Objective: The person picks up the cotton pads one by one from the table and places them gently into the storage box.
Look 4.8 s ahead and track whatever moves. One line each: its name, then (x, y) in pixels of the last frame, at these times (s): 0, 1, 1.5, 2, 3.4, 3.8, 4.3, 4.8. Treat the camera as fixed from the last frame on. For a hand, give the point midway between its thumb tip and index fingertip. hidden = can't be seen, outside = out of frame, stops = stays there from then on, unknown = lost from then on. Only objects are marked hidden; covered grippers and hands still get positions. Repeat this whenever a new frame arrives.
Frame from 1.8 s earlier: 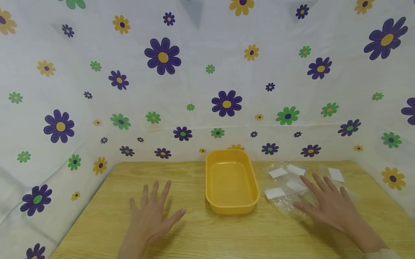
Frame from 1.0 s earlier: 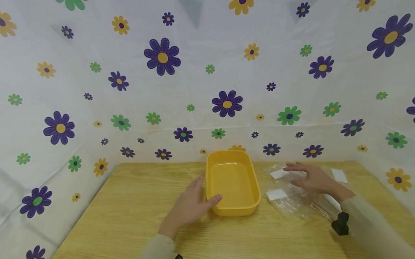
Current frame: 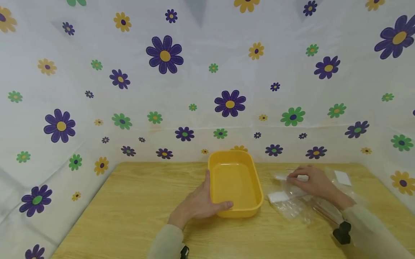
cotton pad in clear bag: (281, 179) (275, 174) (255, 170) (239, 172) (232, 185) stops
right hand: (286, 179) (279, 171) (259, 165) (243, 168) (274, 182) (278, 196) (278, 200) (281, 196)

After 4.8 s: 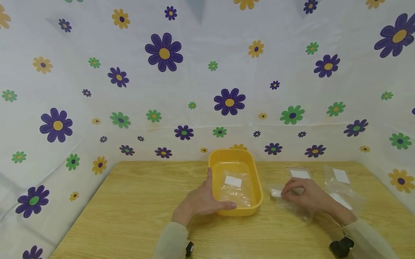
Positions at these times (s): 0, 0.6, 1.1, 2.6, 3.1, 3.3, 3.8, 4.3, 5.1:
cotton pad in clear bag: (278, 194) (276, 183) (261, 171) (233, 176) stops
right hand: (281, 195) (280, 184) (264, 172) (236, 166) (243, 168) (247, 170) (265, 171) (286, 177) (321, 186)

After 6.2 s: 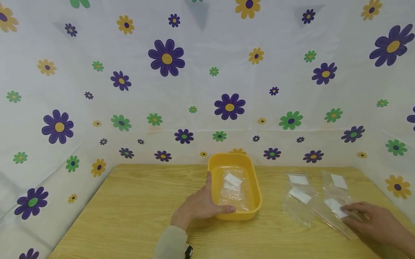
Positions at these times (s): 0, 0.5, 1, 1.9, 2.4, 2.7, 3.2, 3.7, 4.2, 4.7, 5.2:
cotton pad in larger clear zip bag: (336, 208) (335, 209) (334, 208) (312, 190) (292, 184) (276, 179) (255, 177) (243, 177) (235, 179) (232, 181) (232, 184)
right hand: (338, 212) (340, 214) (341, 211) (319, 196) (299, 189) (284, 183) (264, 180) (253, 180) (245, 181) (241, 182) (240, 184)

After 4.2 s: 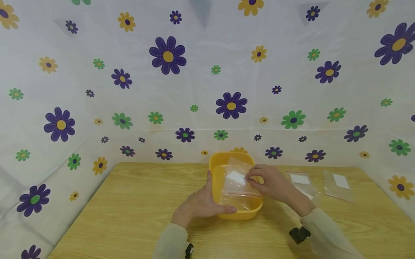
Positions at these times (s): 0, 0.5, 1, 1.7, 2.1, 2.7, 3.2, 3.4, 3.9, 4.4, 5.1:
cotton pad in larger clear zip bag: (237, 178) (233, 180) (233, 183) (228, 190) stops
right hand: (246, 180) (242, 182) (241, 183) (240, 174) (248, 176) (267, 178) (280, 183) (285, 186) (294, 195) (298, 198) (297, 201)

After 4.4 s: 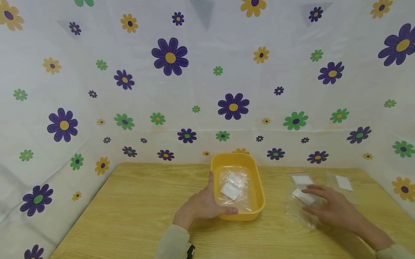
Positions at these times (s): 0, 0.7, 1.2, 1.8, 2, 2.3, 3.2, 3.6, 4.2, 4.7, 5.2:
cotton pad in clear bag: (303, 196) (302, 196) (301, 198) (296, 201) (295, 199) (289, 192) (261, 175) (247, 173) (233, 176) (231, 177) (230, 177)
right hand: (300, 199) (299, 202) (302, 203) (301, 202) (299, 200) (293, 192) (265, 177) (251, 174) (236, 177) (231, 185) (229, 187)

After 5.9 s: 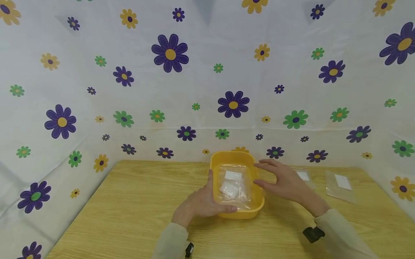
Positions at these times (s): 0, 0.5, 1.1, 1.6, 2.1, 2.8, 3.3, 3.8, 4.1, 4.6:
cotton pad in small clear bag: (302, 176) (302, 176) (302, 176) (302, 176) (299, 177) (295, 181) (294, 183) (290, 181) (283, 179) (272, 175)
right hand: (254, 173) (282, 171) (301, 169) (300, 171) (294, 179) (295, 185) (296, 184) (292, 180) (287, 179) (277, 175)

